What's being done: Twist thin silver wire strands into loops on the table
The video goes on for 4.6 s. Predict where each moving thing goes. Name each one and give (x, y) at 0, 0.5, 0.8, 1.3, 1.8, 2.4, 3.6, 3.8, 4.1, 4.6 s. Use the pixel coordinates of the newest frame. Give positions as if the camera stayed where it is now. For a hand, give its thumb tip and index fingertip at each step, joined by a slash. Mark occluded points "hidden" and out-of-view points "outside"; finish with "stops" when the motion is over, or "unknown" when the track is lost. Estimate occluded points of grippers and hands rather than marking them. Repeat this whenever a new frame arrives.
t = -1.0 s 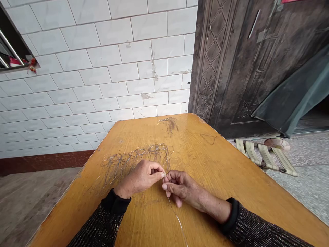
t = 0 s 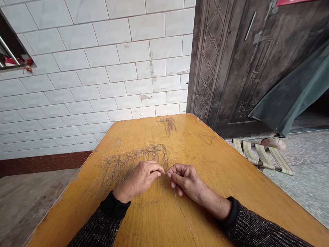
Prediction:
thin silver wire strand: (175, 191) (177, 188) (178, 186) (179, 183) (178, 184) (182, 176) (187, 177) (188, 177) (190, 176) (190, 174)
left hand: (160, 172)/(165, 177) (157, 170)/(161, 176) (155, 168)/(159, 172) (150, 166)/(150, 171) (150, 166)/(153, 171) (164, 167)/(164, 174) (189, 190)/(197, 197) (190, 193)/(197, 202) (194, 198)/(200, 207) (193, 199)/(199, 208)
right hand: (166, 173)/(170, 179) (169, 169)/(173, 175) (170, 166)/(174, 173) (171, 164)/(176, 170) (170, 166)/(174, 172) (179, 153)/(181, 160) (181, 155)/(183, 162) (181, 155)/(183, 161) (184, 153)/(185, 158) (184, 152)/(186, 157)

